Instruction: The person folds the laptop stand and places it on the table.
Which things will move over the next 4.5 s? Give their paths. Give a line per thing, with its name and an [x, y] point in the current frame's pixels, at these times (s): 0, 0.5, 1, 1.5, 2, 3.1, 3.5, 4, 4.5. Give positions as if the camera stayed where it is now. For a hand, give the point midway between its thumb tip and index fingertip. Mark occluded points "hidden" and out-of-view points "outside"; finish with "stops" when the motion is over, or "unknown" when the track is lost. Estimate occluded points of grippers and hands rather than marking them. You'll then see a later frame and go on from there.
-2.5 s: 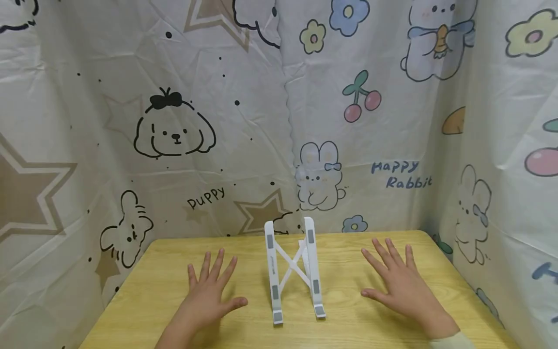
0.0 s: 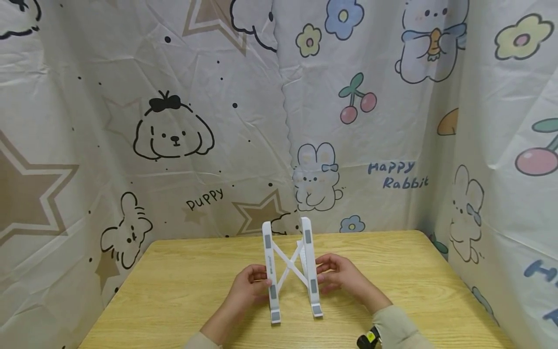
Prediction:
left hand: [271, 273] [271, 273] [271, 273] [273, 271] [277, 269] [283, 267] [285, 267] [286, 268] [287, 272]
right hand: [315, 267] [312, 268] [313, 269] [311, 270] [307, 270] [301, 268] [299, 268] [299, 268] [304, 261]

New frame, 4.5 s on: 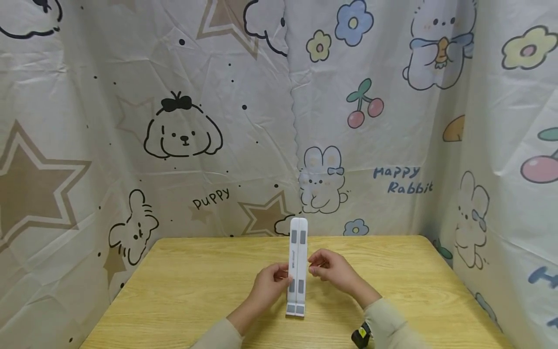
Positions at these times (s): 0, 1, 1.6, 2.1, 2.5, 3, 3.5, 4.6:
white folding laptop stand: [297, 267] [297, 268] [301, 268] [305, 267] [308, 268] [309, 268] [313, 271] [317, 277]
left hand: [291, 272] [290, 298] stops
right hand: [308, 262] [302, 221] [307, 223] [311, 221] [316, 225] [317, 225] [324, 230] [330, 235]

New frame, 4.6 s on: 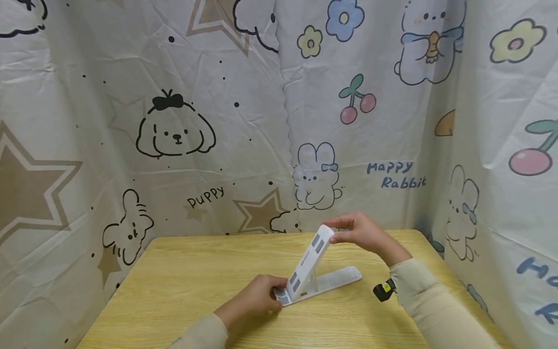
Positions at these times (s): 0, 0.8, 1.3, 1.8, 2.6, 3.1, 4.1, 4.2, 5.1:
left hand: [284, 290] [281, 284] [278, 278] [281, 275] [308, 254] [320, 244] [327, 243] stops
right hand: [324, 231] [325, 235] [324, 237] [326, 238] [329, 241] [338, 252] [352, 282] [352, 283] [351, 293]

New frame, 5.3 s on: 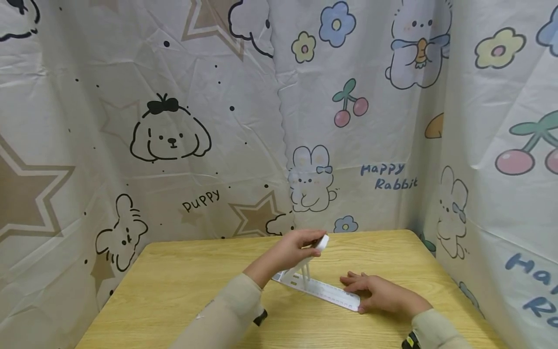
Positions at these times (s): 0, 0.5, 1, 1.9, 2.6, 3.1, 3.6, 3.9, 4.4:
white folding laptop stand: [310, 277] [312, 278] [311, 277] [310, 279] [305, 279] [297, 279] stops
left hand: [322, 239] [323, 242] [319, 241] [315, 240] [308, 241] [299, 242] [297, 242] [295, 242] [285, 248]
right hand: [346, 294] [347, 296] [343, 295] [328, 300] [316, 300] [304, 300] [303, 299] [305, 291] [305, 268]

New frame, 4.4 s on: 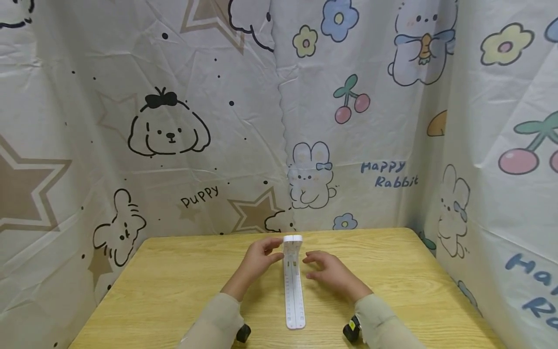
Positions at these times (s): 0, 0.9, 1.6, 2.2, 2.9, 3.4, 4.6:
left hand: [283, 245] [285, 268] [287, 272] [287, 267] [286, 262] [284, 252] [287, 252]
right hand: [304, 265] [295, 269] [297, 272] [297, 268] [296, 265] [293, 254] [292, 251]

